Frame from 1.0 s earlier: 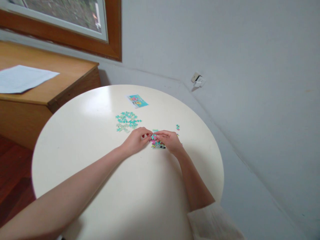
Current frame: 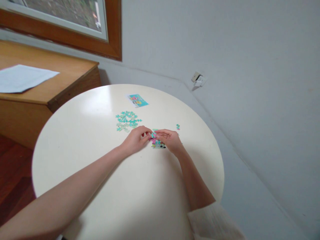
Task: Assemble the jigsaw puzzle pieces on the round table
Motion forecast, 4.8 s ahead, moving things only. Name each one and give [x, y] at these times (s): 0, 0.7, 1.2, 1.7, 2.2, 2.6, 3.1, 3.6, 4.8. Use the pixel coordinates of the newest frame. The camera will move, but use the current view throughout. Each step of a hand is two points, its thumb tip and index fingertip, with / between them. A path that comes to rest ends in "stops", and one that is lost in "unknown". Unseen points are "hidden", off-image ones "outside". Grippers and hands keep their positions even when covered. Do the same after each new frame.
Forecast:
left hand: [150, 135]/[152, 135] [150, 133]/[151, 132] [149, 132]/[151, 131] [150, 133]/[152, 132] [150, 133]/[152, 133] [150, 133]/[152, 133] [150, 133]/[151, 134] [150, 133]/[150, 134] [144, 132]/[145, 133]

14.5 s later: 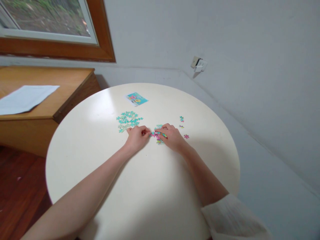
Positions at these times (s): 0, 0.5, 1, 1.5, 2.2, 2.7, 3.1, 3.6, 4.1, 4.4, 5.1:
left hand: [149, 133]/[150, 136] [149, 133]/[150, 136] [149, 133]/[150, 136] [149, 132]/[150, 134] [149, 134]/[150, 136] [151, 135]/[152, 137] [154, 137]/[154, 139] [156, 146]/[156, 140] [164, 151]/[161, 139] stops
right hand: [159, 135]/[155, 131] [159, 135]/[155, 131] [159, 135]/[155, 131] [159, 135]/[155, 131] [159, 135]/[155, 131] [159, 134]/[155, 131] [159, 134]/[155, 131] [161, 133]/[155, 131] [165, 128]/[157, 126] [168, 127]/[160, 126] [160, 134]/[153, 129]

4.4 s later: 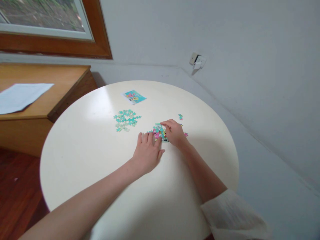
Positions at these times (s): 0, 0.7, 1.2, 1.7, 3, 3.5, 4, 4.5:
left hand: [163, 149]/[160, 138] [164, 150]/[159, 136] [164, 150]/[160, 137] [164, 150]/[160, 137] [164, 150]/[167, 141] stops
right hand: [167, 125]/[159, 124] [159, 132]/[152, 128] [164, 130]/[158, 124] [164, 129]/[158, 123] [170, 131]/[159, 123] [170, 128]/[160, 123] [159, 134]/[158, 121] [161, 130]/[161, 121]

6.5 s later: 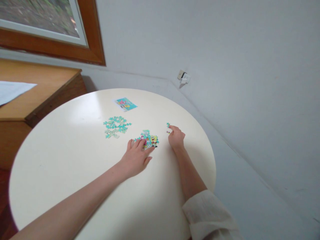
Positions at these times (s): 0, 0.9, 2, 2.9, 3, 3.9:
teal puzzle piece: [169, 127] [168, 127] [163, 130] stops
right hand: [173, 133]/[168, 126] [168, 130]/[165, 128] [163, 132]/[162, 129] stops

